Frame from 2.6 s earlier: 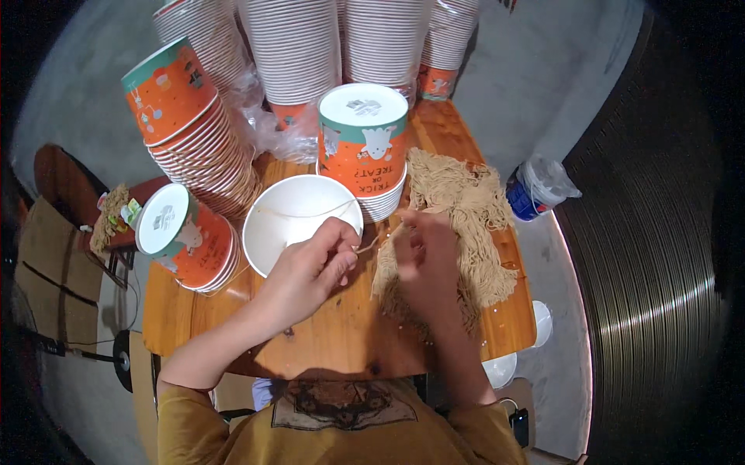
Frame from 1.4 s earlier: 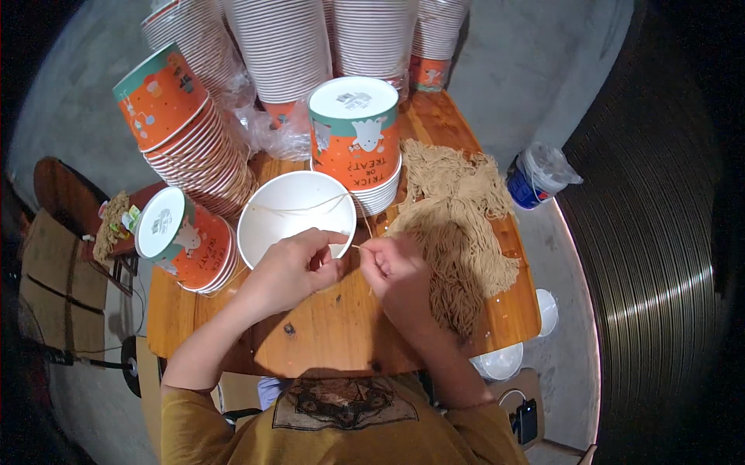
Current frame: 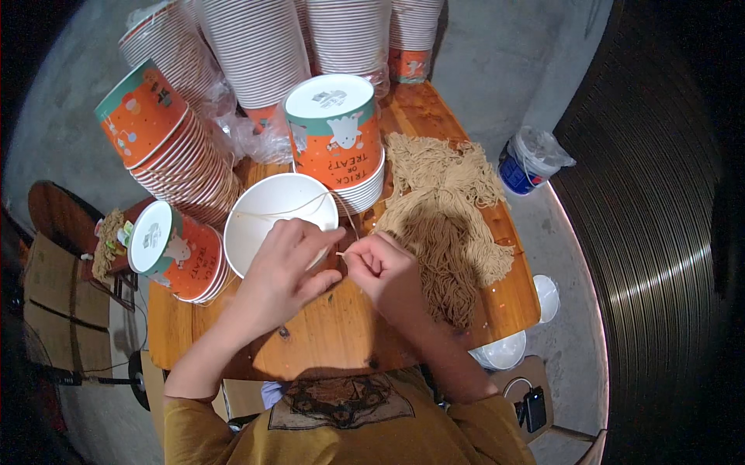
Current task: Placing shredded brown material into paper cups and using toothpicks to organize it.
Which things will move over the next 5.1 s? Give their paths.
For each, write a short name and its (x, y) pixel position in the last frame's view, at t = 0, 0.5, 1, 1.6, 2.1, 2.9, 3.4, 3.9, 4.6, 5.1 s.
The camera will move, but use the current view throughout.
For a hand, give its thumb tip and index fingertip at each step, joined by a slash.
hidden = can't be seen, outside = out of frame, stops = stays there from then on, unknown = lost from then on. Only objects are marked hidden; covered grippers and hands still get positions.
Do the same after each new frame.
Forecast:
strand of brown twine: (329, 193) (332, 193) (334, 193) (334, 194) (334, 193) (333, 193) (322, 198) (324, 205) (336, 221) (346, 223)
left hand: (333, 272)/(336, 232) (327, 274)/(331, 255) (328, 264)/(324, 247) (324, 262)/(325, 233) (325, 258)/(328, 233) (328, 240)/(321, 243) (301, 221)/(298, 226) (331, 242)/(335, 220) (351, 246)/(352, 250) (342, 239)/(348, 249)
right hand: (353, 259)/(356, 255) (344, 266)/(346, 267) (343, 261)/(349, 263) (343, 252)/(348, 251) (343, 253)/(349, 249) (342, 249)/(348, 245) (349, 230)/(345, 221) (333, 233)/(337, 228) (349, 208)/(344, 210) (365, 241)/(366, 231)

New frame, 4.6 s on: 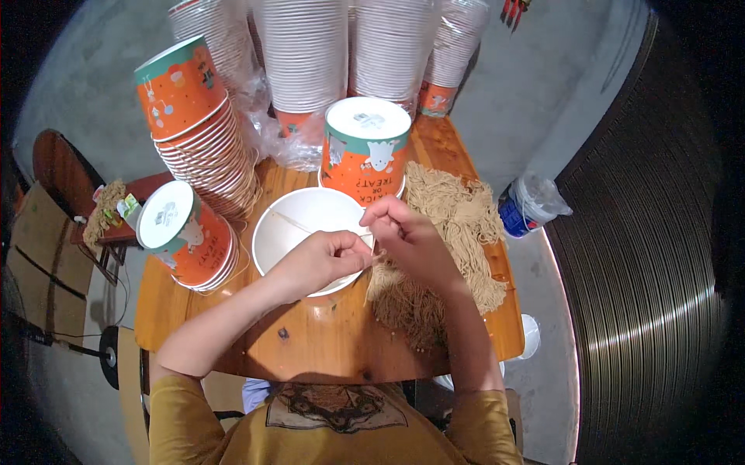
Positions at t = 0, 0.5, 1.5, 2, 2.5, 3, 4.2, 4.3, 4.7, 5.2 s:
strand of brown twine: (359, 236) (366, 239) (371, 252) (365, 258) (367, 258) (356, 259) (354, 263) (354, 263) (361, 259) (365, 257)
left hand: (368, 261)/(367, 265) (361, 253)/(363, 263) (363, 261)/(363, 268) (359, 258)/(363, 254) (357, 262)/(360, 255) (354, 265)/(361, 250) (349, 261)/(348, 256) (350, 263)/(350, 257) (361, 263)/(359, 244) (364, 258)/(359, 242)
right hand: (374, 226)/(369, 227) (380, 258)/(382, 250) (364, 273)/(375, 272) (352, 279)/(356, 271) (393, 256)/(392, 251) (364, 264)/(373, 261) (360, 272)/(368, 268) (361, 271)/(368, 267) (368, 263)/(370, 265) (373, 266)/(375, 258)

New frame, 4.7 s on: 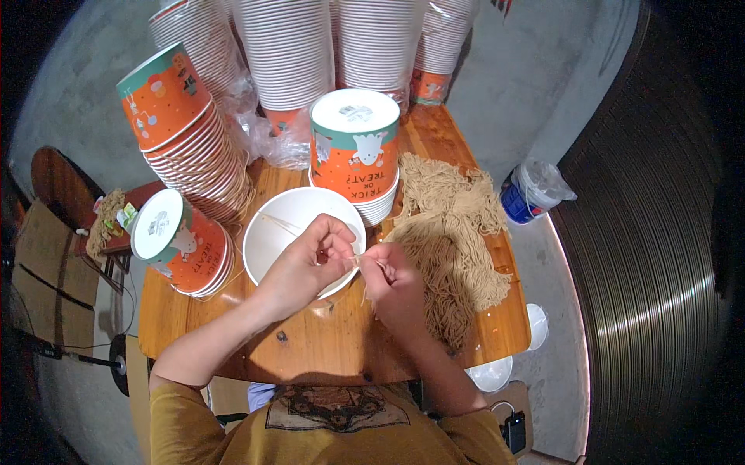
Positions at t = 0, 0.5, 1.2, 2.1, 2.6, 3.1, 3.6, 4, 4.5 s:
orange Halloween paper bucket: (302, 236) (302, 236) (302, 236) (302, 236) (302, 236) (309, 238) (314, 247) (311, 238) (312, 236)
strand of brown twine: (354, 258) (358, 255) (359, 260) (363, 266) (362, 257) (350, 252) (330, 241) (317, 220) (326, 201)
left hand: (353, 263)/(351, 243) (356, 257)/(351, 240) (353, 263)/(351, 246) (347, 271)/(345, 264) (346, 265)/(341, 260) (343, 270)/(335, 267) (311, 310)/(308, 299) (313, 282)/(305, 279) (298, 283)/(296, 282)
right hand: (361, 262)/(364, 263) (367, 265)/(369, 256) (367, 267)/(368, 262) (367, 275)/(365, 259) (374, 276)/(378, 267) (366, 291)/(373, 284) (355, 265)/(356, 258) (321, 260)/(325, 255) (335, 228)/(340, 226)

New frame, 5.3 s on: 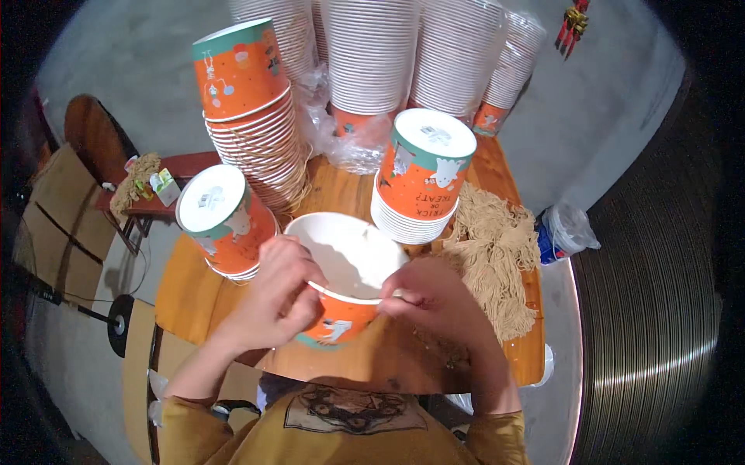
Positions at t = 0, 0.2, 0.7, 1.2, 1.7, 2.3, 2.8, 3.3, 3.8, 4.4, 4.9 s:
orange Halloween paper bucket: (342, 277) (254, 300) (211, 206) stops
orange Halloween paper bucket: hidden hidden hidden hidden hidden (416, 176) (421, 161) (425, 126) (326, 219) (344, 233) (350, 230)
orange trick-or-treat paper bucket: (424, 164) (424, 164) (424, 164) (418, 161) (423, 151) (439, 107) (466, 90) (571, 98) (494, 186) (500, 192) (500, 192)
left hand: (308, 294)/(319, 283) (198, 251)/(199, 210) (184, 238)/(152, 194) (195, 254)/(166, 225) (379, 244)/(379, 207) (380, 157)/(387, 151) (385, 129)/(393, 125) (346, 137)/(367, 127) (271, 230)/(274, 231) (343, 285)/(345, 274) (345, 300)/(358, 281)
right hand: (385, 305)/(387, 293) (317, 259)/(317, 260) (266, 220)/(268, 234) (418, 171)/(425, 150) (447, 139)/(454, 129) (470, 118)/(480, 107) (536, 111)/(543, 101) (616, 164)/(612, 161) (511, 220)/(500, 218) (442, 282)/(445, 271) (435, 282)/(438, 276)

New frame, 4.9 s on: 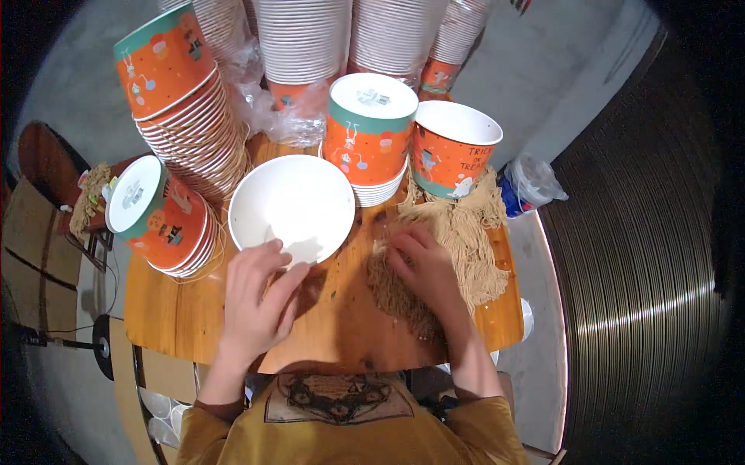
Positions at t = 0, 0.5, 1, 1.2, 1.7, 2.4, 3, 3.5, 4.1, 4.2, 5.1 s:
orange Halloween paper bucket: (291, 210) (291, 212) (291, 212) (291, 212) (291, 212) (291, 212) (291, 212) (291, 212) (291, 212) (291, 212) (300, 197)
strand of brown twine: hidden (366, 269) (361, 268) (362, 268) (362, 268) (336, 291) (299, 272) (231, 337) (361, 272) (358, 273) (369, 256)
left hand: (296, 286)/(305, 266) (339, 314)/(340, 305) (340, 292)/(336, 285) (344, 291)/(340, 284) (356, 271)/(361, 268) (334, 296)/(317, 293) (170, 260)/(178, 269) (82, 297)/(93, 306) (356, 272)/(329, 261) (355, 271)/(331, 260) (343, 231)/(336, 204)
right hand: (394, 251)/(397, 245) (390, 253)/(393, 243) (371, 277)/(375, 270) (374, 273)/(377, 269) (372, 269)/(375, 268) (340, 300)/(338, 288) (396, 282)/(391, 272) (395, 291)/(387, 264) (370, 263)/(346, 265) (365, 259)/(348, 271) (375, 236)/(375, 242)

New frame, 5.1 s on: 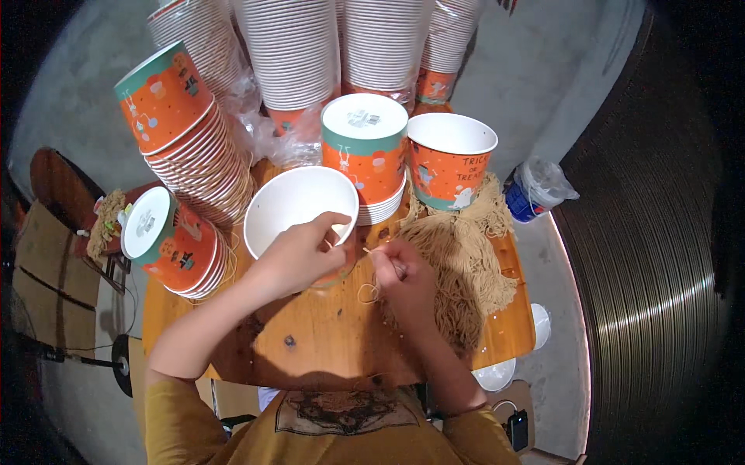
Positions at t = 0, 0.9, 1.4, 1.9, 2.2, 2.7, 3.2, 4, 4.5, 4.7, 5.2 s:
orange Halloween paper bucket: (302, 221) (291, 242) (294, 250) (304, 251) (310, 248) stops
strand of brown twine: (370, 274) (335, 267) (346, 284) (349, 273) (356, 265) (362, 281) (368, 284) (361, 277) stops
left hand: (343, 251)/(337, 225) (311, 292)/(325, 244) (340, 275)/(340, 276) (342, 265)/(339, 254) (353, 276)/(358, 255) (354, 263)/(360, 261) (369, 275)/(369, 281) (358, 269)/(366, 263) (358, 268)/(364, 253) (356, 272)/(369, 250) (354, 274)/(353, 262)
right hand: (374, 255)/(375, 260) (342, 267)/(350, 266) (350, 281)/(358, 279) (355, 274)/(360, 271) (354, 265)/(355, 269) (373, 262)/(368, 253) (392, 245)/(391, 238) (363, 287)/(363, 275) (371, 272)/(374, 261) (368, 270)/(372, 264) (363, 273)/(370, 269)

